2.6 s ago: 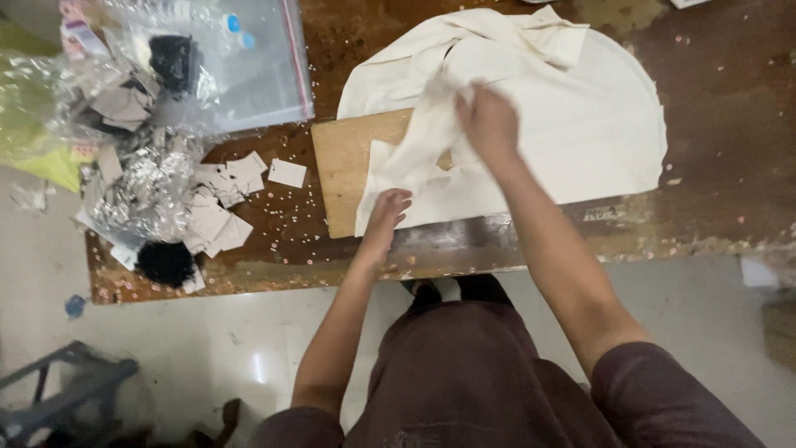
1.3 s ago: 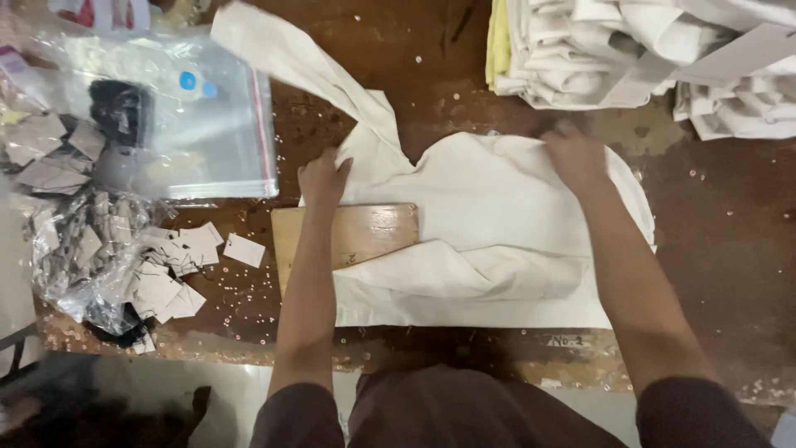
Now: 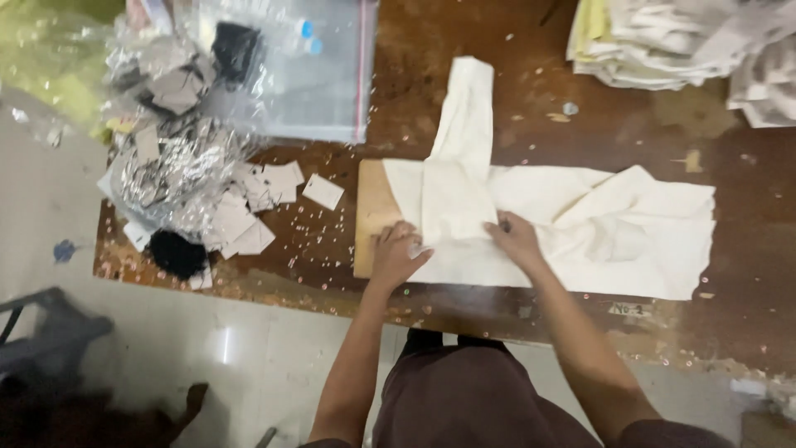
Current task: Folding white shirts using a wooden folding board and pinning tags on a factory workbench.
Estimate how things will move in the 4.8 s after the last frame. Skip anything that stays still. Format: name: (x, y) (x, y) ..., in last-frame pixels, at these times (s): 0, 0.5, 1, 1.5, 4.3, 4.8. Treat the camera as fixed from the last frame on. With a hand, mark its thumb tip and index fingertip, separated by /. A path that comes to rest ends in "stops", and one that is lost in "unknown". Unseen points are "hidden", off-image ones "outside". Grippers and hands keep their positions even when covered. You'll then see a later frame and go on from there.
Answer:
white long-sleeved shirt: (541, 230) (542, 230) (547, 227) (541, 230) (569, 228) (569, 228)
left hand: (430, 247)/(417, 243) (430, 242)/(417, 227) (553, 276)/(558, 261) (659, 280)/(646, 254) (723, 84)/(724, 43) (734, 59)/(729, 28)
right hand: (490, 222)/(498, 216) (547, 223)/(549, 212) (677, 217)/(674, 209) (692, 248)/(688, 229) unknown

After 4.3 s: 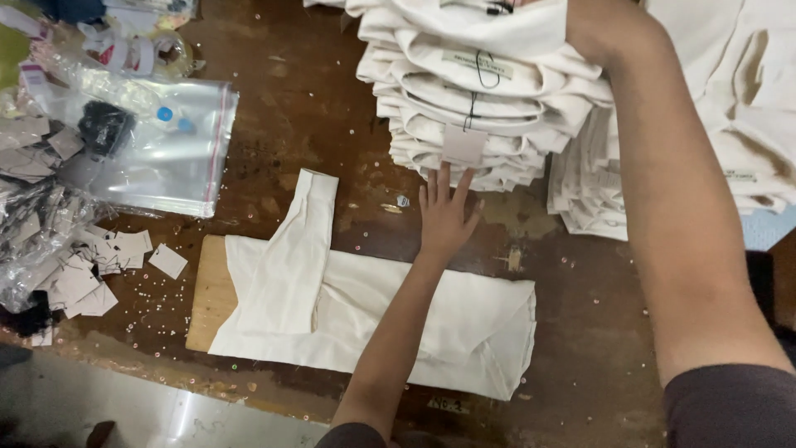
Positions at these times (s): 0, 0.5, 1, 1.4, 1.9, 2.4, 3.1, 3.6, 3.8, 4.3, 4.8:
white long-sleeved shirt: (371, 317) (371, 317) (371, 317) (368, 317) (362, 322) (342, 312) (334, 307) (281, 306) (257, 312) (237, 308) (287, 326)
wooden folding board: (213, 294) (213, 294) (213, 294) (213, 294) (213, 294) (213, 294) (213, 294) (213, 294) (213, 294) (199, 285) (321, 401)
left hand: (480, 202)/(472, 167) (467, 187)/(458, 159) (442, 203)/(440, 191) (490, 372)/(489, 341) (493, 422)/(492, 390) (417, 365)/(426, 362) (420, 413)/(415, 376) (290, 359)/(300, 344) (208, 351)/(227, 343) (186, 365)/(189, 367) (279, 409)/(279, 398)

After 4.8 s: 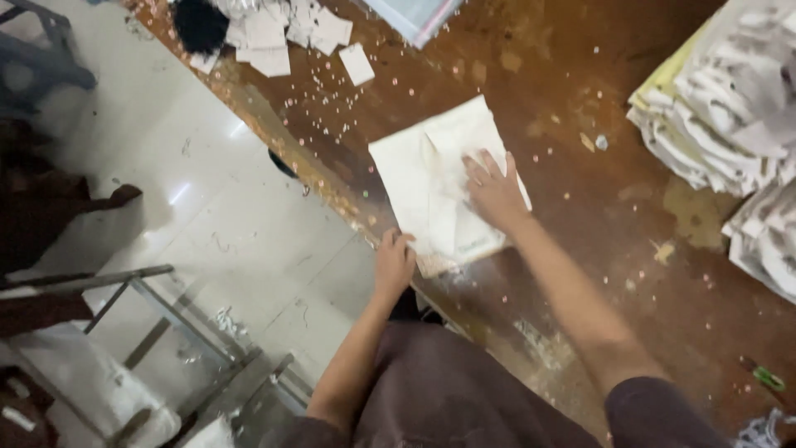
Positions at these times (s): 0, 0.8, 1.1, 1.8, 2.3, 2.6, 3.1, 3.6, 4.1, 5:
white long-sleeved shirt: (448, 184) (459, 178) (451, 159) (417, 120) (417, 120) (463, 209) (474, 216) stops
wooden folding board: (438, 265) (593, 278) (623, 244) stops
paper hang tag: (356, 63) (356, 63) (356, 63) (360, 62) (372, 73) (371, 101) (482, 231) (455, 256) hidden hidden
left hand: (409, 248)/(411, 240) (423, 227)/(414, 222) (402, 187)/(395, 188) (359, 39)/(338, 39) (383, 65)/(350, 53) (363, 92)/(354, 84) (492, 245)/(502, 237) (451, 266)/(469, 263) (444, 266)/(454, 266) (435, 279)/(442, 276)
right hand: (471, 198)/(469, 187) (633, 332)/(635, 343) (515, 204)/(539, 179) (389, 128)/(405, 111) (431, 188)/(448, 170) (436, 220)/(450, 200) (506, 243)/(504, 227) (513, 321)/(509, 310) (443, 284)/(452, 275) (455, 286)/(449, 283)

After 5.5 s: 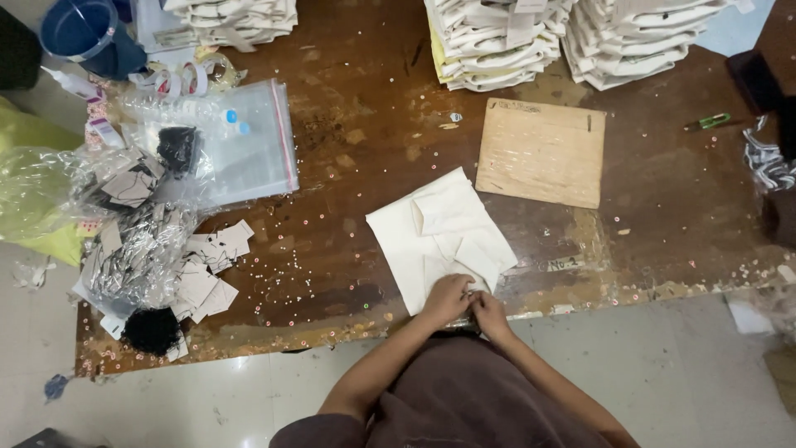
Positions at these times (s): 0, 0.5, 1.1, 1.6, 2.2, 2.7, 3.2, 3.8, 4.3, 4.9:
paper hang tag: hidden hidden hidden (442, 275) (441, 271) (476, 319) (480, 321) (479, 320) (477, 324) (475, 325)
left hand: (468, 297)/(473, 283) (457, 304)/(460, 290) (460, 294)/(464, 292) (441, 263)/(442, 264) (446, 266)/(440, 252) (457, 290)/(461, 272) (454, 286)/(458, 272) (454, 286)/(458, 271) (453, 284)/(460, 272) (463, 285)/(458, 272)
right hand: (475, 300)/(470, 300) (470, 299)/(467, 302) (463, 297)/(459, 297) (463, 328)/(458, 318) (474, 318)/(472, 306) (466, 293)/(462, 292) (460, 290)/(457, 288) (458, 288)/(456, 288) (459, 288)/(457, 288) (465, 283)/(463, 286)

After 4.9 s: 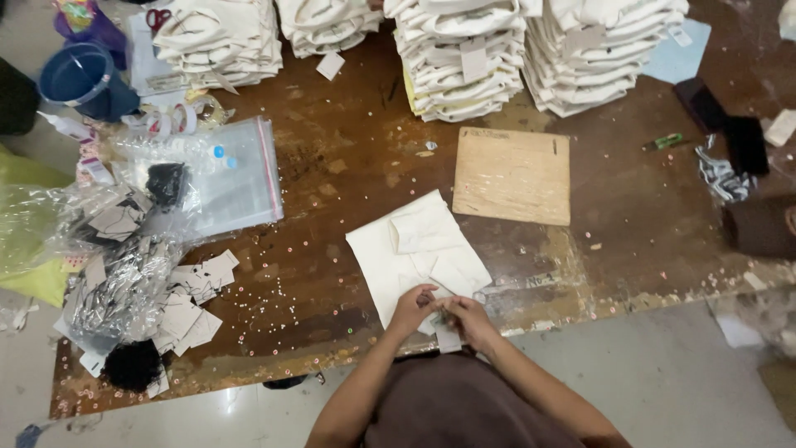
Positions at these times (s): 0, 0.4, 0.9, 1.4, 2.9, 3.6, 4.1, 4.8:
white long-sleeved shirt: (418, 261) (415, 261) (404, 232) (391, 215) (339, 142) (376, 105) hidden hidden
paper hang tag: (448, 337) (444, 333) (392, 257) (392, 257) (392, 257) (392, 257) hidden hidden
left hand: (442, 302)/(437, 290) (429, 331)/(427, 308) (407, 286)/(407, 271) (392, 273)/(390, 251) (363, 216)/(355, 189) (482, 342)/(495, 328) outside outside
right hand: (444, 301)/(444, 305) (452, 338)/(461, 331) (431, 264)/(432, 242) (428, 258)/(419, 235) (377, 209)/(380, 184) (475, 350)/(490, 334) outside outside

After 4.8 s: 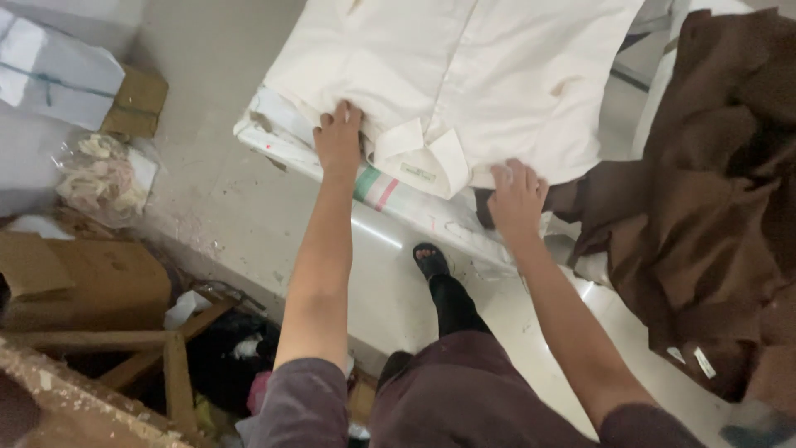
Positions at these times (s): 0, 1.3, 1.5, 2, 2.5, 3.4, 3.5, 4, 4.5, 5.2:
white long-sleeved shirt: (454, 75) outside outside outside outside outside stops
left hand: (348, 139)/(355, 115) outside outside outside outside outside outside outside outside outside
right hand: (500, 189)/(497, 173) outside/(380, 436) outside outside outside outside outside outside unknown

